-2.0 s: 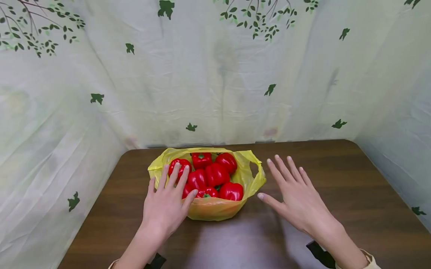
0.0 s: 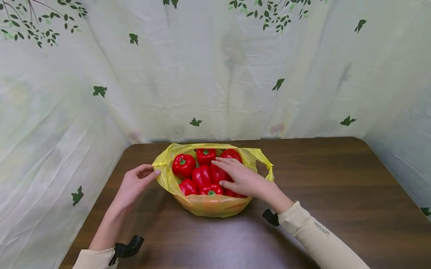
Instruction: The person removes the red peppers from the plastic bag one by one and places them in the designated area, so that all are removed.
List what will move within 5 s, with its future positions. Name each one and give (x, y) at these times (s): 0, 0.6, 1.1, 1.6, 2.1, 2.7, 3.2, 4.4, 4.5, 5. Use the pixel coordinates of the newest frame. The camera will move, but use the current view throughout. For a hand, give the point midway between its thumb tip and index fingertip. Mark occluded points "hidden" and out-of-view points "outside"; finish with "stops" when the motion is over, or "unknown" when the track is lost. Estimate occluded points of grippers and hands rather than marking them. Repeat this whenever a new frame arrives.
red bell pepper: (219, 174) (220, 173) (220, 174) (221, 170) (224, 164) (233, 165) (250, 169) (285, 154) (283, 157) (279, 161)
right hand: (210, 174) (212, 174) (212, 175) (211, 171) (214, 165) (227, 165) (245, 168) (283, 152) (282, 153) (275, 154)

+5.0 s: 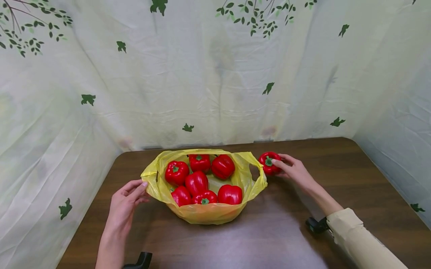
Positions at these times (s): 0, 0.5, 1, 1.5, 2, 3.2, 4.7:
right hand: (268, 157) (268, 156) (270, 157) (265, 159) (271, 147) (209, 183) (199, 204)

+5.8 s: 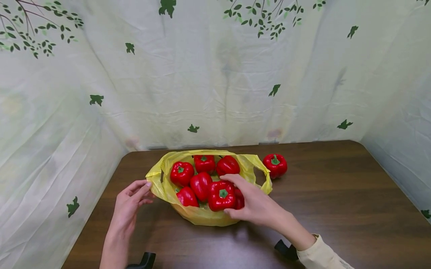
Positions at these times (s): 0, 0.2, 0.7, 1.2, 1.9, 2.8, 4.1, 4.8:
red bell pepper: (222, 196) (226, 194) (239, 191) (255, 187) (290, 170) (305, 166) (297, 163) (298, 164)
right hand: (216, 195) (222, 192) (236, 191) (252, 188) (288, 169) (302, 164) (295, 160) (298, 156)

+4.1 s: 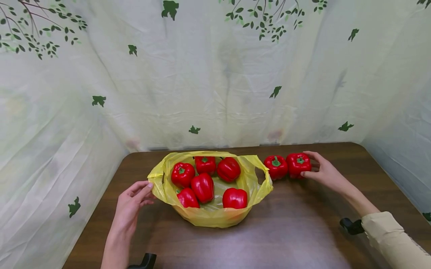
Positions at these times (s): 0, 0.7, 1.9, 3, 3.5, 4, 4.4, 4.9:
right hand: (296, 162) (299, 157) (246, 180) (225, 194) (225, 197) (225, 197) (223, 200) (225, 194)

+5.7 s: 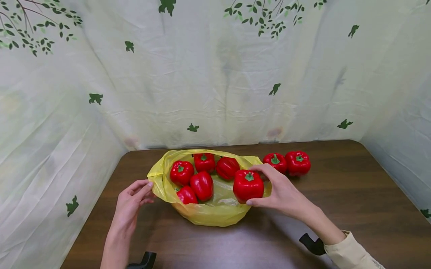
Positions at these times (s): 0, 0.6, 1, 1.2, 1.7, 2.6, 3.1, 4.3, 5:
red bell pepper: (248, 186) (276, 185) (297, 183) (308, 182) (332, 181) (331, 170) (326, 166) (320, 162) (320, 162)
right hand: (241, 186) (269, 183) (290, 183) (300, 182) (325, 180) (326, 170) (321, 165) (319, 158) (295, 151)

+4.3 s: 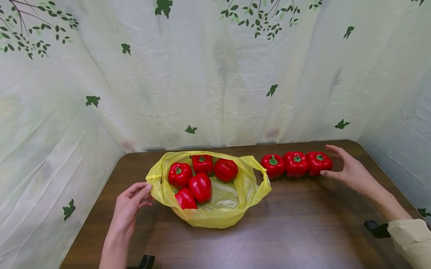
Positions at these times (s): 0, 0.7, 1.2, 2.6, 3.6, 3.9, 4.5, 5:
red bell pepper: (226, 170) (226, 170) (226, 170) (224, 169) (224, 176) stops
right hand: (317, 159) (292, 152) (255, 160) (215, 166) (213, 176) (212, 175) (213, 178) (215, 181)

